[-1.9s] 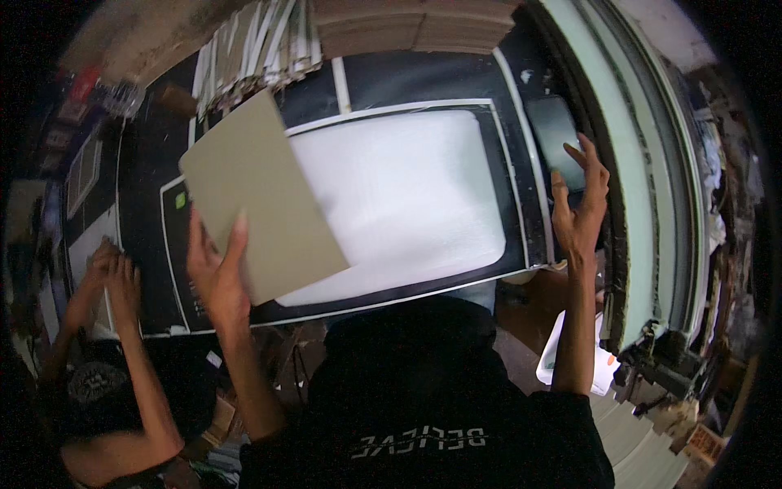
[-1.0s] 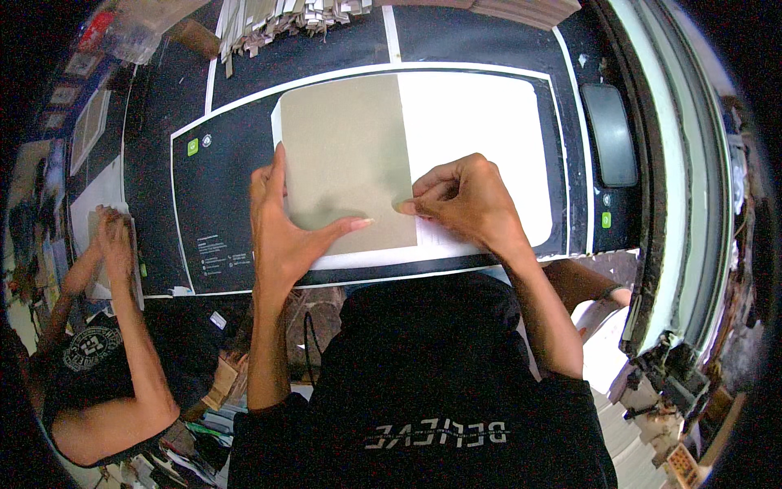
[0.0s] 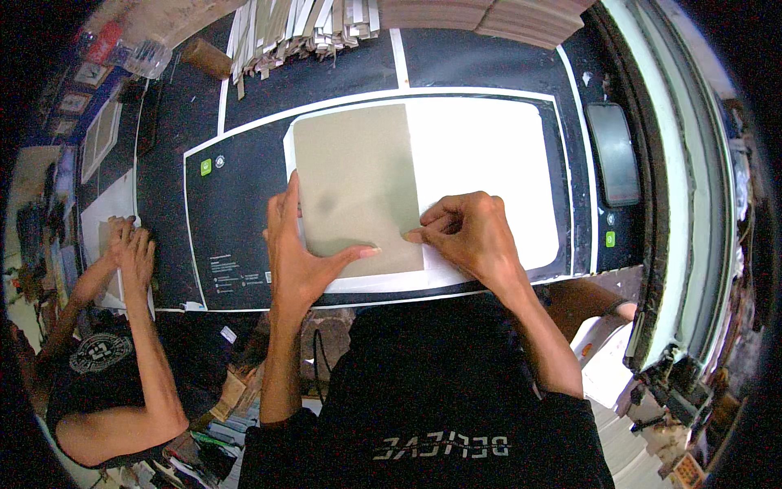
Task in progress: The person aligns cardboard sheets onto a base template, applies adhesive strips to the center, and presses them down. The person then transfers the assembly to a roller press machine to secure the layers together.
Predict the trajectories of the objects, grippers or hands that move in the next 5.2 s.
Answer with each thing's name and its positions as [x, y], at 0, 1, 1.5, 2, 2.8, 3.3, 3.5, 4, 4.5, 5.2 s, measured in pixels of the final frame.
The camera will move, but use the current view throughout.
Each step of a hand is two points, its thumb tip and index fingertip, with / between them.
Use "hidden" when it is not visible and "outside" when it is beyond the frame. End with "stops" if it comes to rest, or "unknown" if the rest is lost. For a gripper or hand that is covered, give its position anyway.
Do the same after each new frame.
grey-beige cardboard panel: [357, 187] [354, 192] [343, 201] stops
grey-beige cardboard panel: hidden hidden hidden outside outside hidden [524, 73] [486, 185] stops
left hand: [371, 256]/[298, 173] [406, 177]/[385, 123] [409, 179]/[395, 128] [413, 178]/[393, 128] [395, 186]/[372, 134] [428, 176]/[381, 116] [480, 168]/[455, 116] [441, 249]/[431, 193] [440, 254]/[428, 193] [439, 258]/[439, 157]
right hand: [421, 232]/[427, 224] [422, 228]/[432, 228] [417, 235]/[432, 229] [426, 196]/[436, 189] unknown

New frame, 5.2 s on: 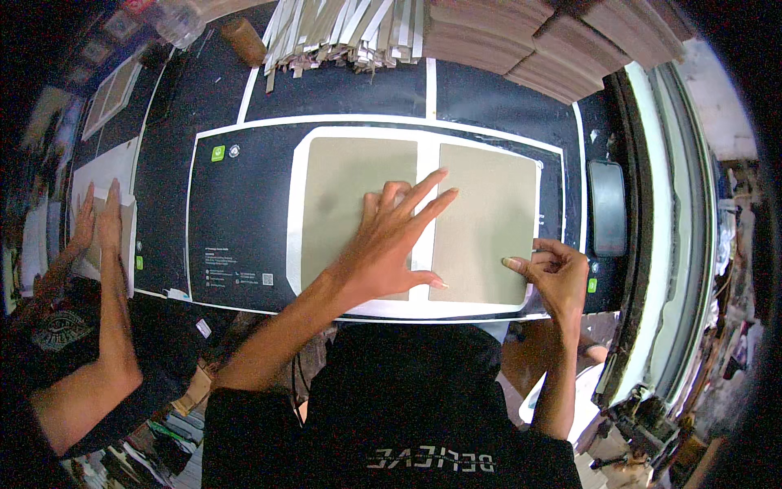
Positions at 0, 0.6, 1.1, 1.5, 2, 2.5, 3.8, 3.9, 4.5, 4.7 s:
grey-beige cardboard panel: [358, 213] [358, 213] [358, 213] [369, 211] [342, 234] [356, 223] stops
grey-beige cardboard panel: [484, 224] [484, 227] [480, 226] [473, 228] [465, 245] [479, 235] stops
white cover sheet with trimmed corners: [424, 222] [424, 222] [424, 222] [422, 221] [408, 242] [423, 228] stops
narrow white spine strip: hidden hidden hidden hidden hidden [364, 31] [419, 231] stops
left hand: [434, 284]/[452, 190] [432, 291]/[451, 183] [425, 285]/[444, 183] [424, 292]/[441, 183] [425, 301]/[431, 215] [443, 281]/[444, 194] [420, 246]/[427, 179] stops
right hand: [510, 262]/[528, 249] [510, 265]/[531, 250] [483, 281]/[509, 194] [472, 283]/[504, 196] [481, 261]/[509, 190] [347, 35]/[366, 30] [435, 291]/[425, 291] [435, 291]/[424, 291] [423, 285]/[421, 290] [423, 285]/[422, 291]

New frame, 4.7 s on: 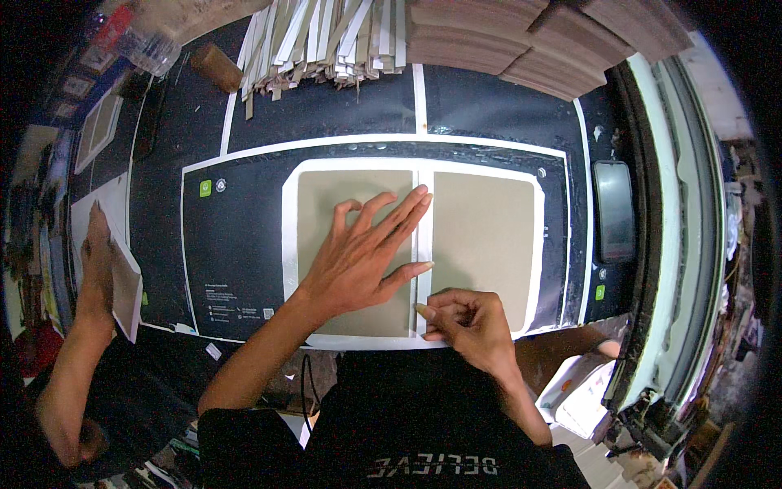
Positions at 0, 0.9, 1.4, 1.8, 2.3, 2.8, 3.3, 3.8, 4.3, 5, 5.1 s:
grey-beige cardboard panel: [354, 251] [354, 251] [354, 251] [354, 251] [347, 264] [344, 262] stops
grey-beige cardboard panel: [483, 252] [483, 252] [483, 252] [483, 252] [463, 254] [454, 246] [475, 261] stops
white cover sheet with trimmed corners: [423, 252] [423, 252] [423, 252] [423, 252] [410, 263] [396, 258] [404, 262] stops
narrow white spine strip: [419, 253] [421, 255] [418, 252] [415, 252] [408, 263] [396, 259] [405, 264] stops
left hand: [422, 268]/[423, 201] [421, 271]/[423, 196] [416, 276]/[421, 197] [413, 273]/[418, 197] [399, 258]/[399, 194] [438, 227]/[442, 208] [487, 257]/[497, 247] [485, 168]/[489, 154] [490, 167]/[490, 157] [488, 168]/[492, 156] [490, 169]/[495, 151]
right hand: [424, 307]/[424, 311] [425, 307]/[444, 305] [418, 322]/[441, 306] [417, 316]/[437, 298] [454, 270]/[493, 220] [427, 285]/[455, 235] [492, 285]/[500, 241] [509, 175]/[507, 163] [510, 170]/[510, 167] [509, 209]/[508, 192] [506, 219]/[508, 209]

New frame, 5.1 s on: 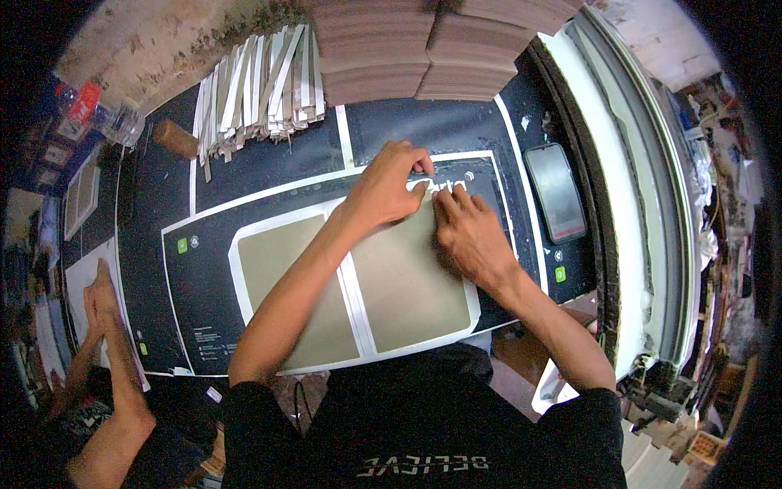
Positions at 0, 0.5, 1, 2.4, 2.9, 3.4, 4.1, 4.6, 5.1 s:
left hand: [425, 184]/[426, 166] [418, 220]/[425, 177] [418, 221]/[425, 185] [420, 221]/[432, 166] [423, 222]/[439, 168] [423, 226]/[442, 179] [416, 226]/[432, 188] [413, 225]/[424, 188] [413, 227]/[443, 188]
right hand: [448, 227]/[449, 216] [459, 204]/[458, 186] [457, 212]/[449, 192] [467, 206]/[464, 189] [459, 212]/[447, 190] [456, 215]/[446, 188] [457, 208]/[446, 185] [443, 211]/[444, 196] [439, 238]/[446, 209]

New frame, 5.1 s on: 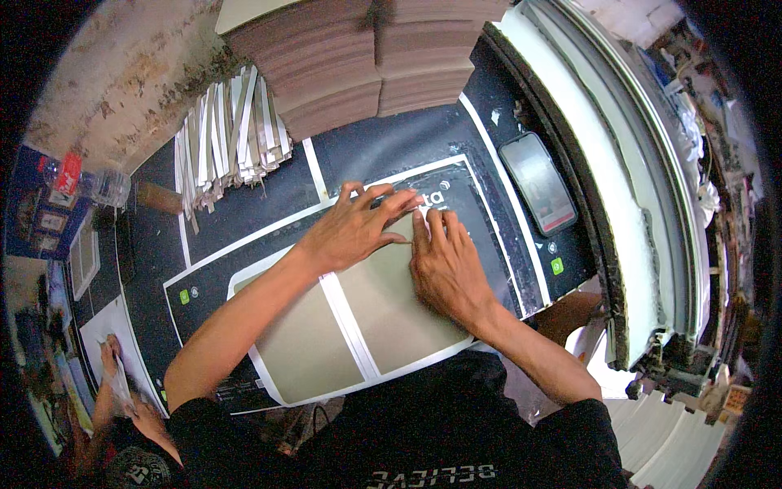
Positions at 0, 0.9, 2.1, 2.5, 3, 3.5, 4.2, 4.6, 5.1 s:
left hand: [399, 246]/[421, 203] [397, 240]/[409, 209] [406, 302]/[386, 253] [362, 320]/[383, 269] [247, 289]/[224, 275] [269, 289]/[241, 274] [245, 283]/[240, 273] stops
right hand: [425, 253]/[427, 223] [465, 217]/[471, 193] [410, 250]/[413, 212] [363, 287]/[356, 250] [302, 356]/[311, 356] [259, 273]/[247, 264] [257, 261]/[252, 259] [254, 264]/[241, 261] [260, 271]/[245, 268]

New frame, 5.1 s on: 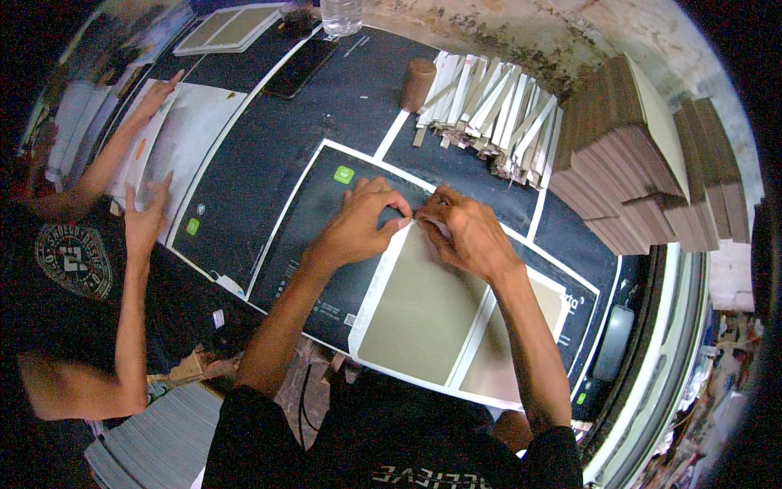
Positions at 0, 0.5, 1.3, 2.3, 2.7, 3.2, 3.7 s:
left hand: [401, 222]/[400, 214] [401, 223]/[402, 210] [406, 248]/[400, 216] [401, 234]/[397, 220] stops
right hand: [435, 231]/[423, 214] [434, 238]/[423, 223] [444, 262]/[434, 248] [431, 241]/[423, 228] [436, 262]/[424, 246] [429, 263]/[416, 212] [441, 242]/[430, 205]

